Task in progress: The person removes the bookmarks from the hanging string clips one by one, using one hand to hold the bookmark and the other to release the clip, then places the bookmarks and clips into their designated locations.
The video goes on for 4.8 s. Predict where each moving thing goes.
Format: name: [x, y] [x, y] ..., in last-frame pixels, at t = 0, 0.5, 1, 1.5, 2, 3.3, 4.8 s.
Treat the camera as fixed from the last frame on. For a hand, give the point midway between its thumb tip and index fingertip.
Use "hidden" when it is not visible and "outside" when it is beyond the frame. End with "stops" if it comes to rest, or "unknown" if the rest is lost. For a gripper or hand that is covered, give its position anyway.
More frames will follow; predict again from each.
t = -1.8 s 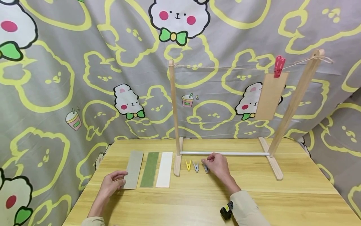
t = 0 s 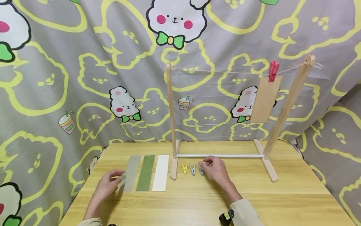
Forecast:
left hand: [122, 176] [125, 168] [126, 162] [130, 161] [133, 160] [167, 154] [201, 141]
right hand: [202, 164] [203, 161] [205, 158] [211, 155] [216, 153] [239, 146] [269, 131]

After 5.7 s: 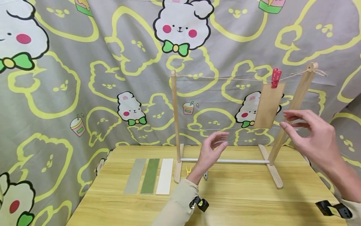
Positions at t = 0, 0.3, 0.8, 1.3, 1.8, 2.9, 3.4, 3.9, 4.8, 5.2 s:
left hand: [229, 139] [234, 136] [239, 131] [250, 127] [257, 123] [263, 124] [262, 126] [261, 126] stops
right hand: [286, 119] [288, 112] [292, 101] [296, 89] [296, 80] [288, 71] [282, 69] [281, 65] [276, 69] [277, 67]

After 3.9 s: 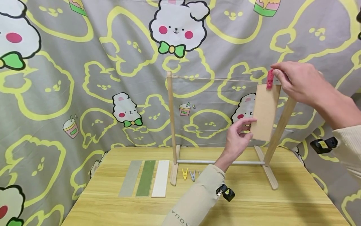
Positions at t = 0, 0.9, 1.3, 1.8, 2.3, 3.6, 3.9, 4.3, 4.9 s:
tan bookmark: [265, 112] [263, 112] [263, 112] [261, 112] [259, 114] [250, 122] [246, 124] [242, 126] [236, 132]
red clothespin: [270, 80] [268, 81] [269, 79] [272, 71] [272, 70] [278, 82] [277, 88] [277, 95] [279, 105]
left hand: [256, 128] [254, 127] [254, 127] [253, 127] [250, 128] [241, 136] [237, 138] [233, 141] [227, 146]
right hand: [276, 67] [271, 71] [272, 69] [277, 60] [278, 59] [286, 73] [287, 79] [286, 87] [289, 101]

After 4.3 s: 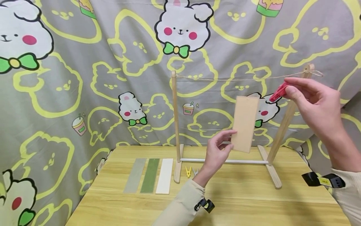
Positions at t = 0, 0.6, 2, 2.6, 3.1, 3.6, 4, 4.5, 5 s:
tan bookmark: [244, 124] [238, 129] [197, 138] [184, 139] [175, 138] [168, 137] [159, 134] [145, 132] [143, 134]
red clothespin: [279, 93] [281, 103] [267, 129] [265, 138] [262, 142] [257, 144] [255, 144] [251, 144] [245, 145]
left hand: [236, 139] [230, 144] [192, 154] [179, 155] [170, 156] [163, 154] [155, 152] [142, 150] [138, 150]
right hand: [288, 85] [291, 99] [278, 127] [276, 136] [272, 140] [267, 142] [264, 142] [259, 142] [253, 143]

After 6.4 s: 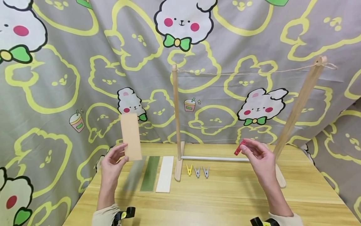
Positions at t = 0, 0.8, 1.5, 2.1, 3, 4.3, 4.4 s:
tan bookmark: [131, 136] [129, 141] [123, 149] [118, 154] [117, 160] [118, 167] [118, 167]
red clothespin: [240, 148] [233, 153] [229, 156] [222, 159] [222, 165] [216, 172] [216, 172]
left hand: [125, 152] [123, 156] [116, 163] [111, 167] [109, 172] [108, 179] [108, 179]
right hand: [245, 145] [237, 148] [231, 151] [223, 155] [223, 159] [216, 168] [216, 168]

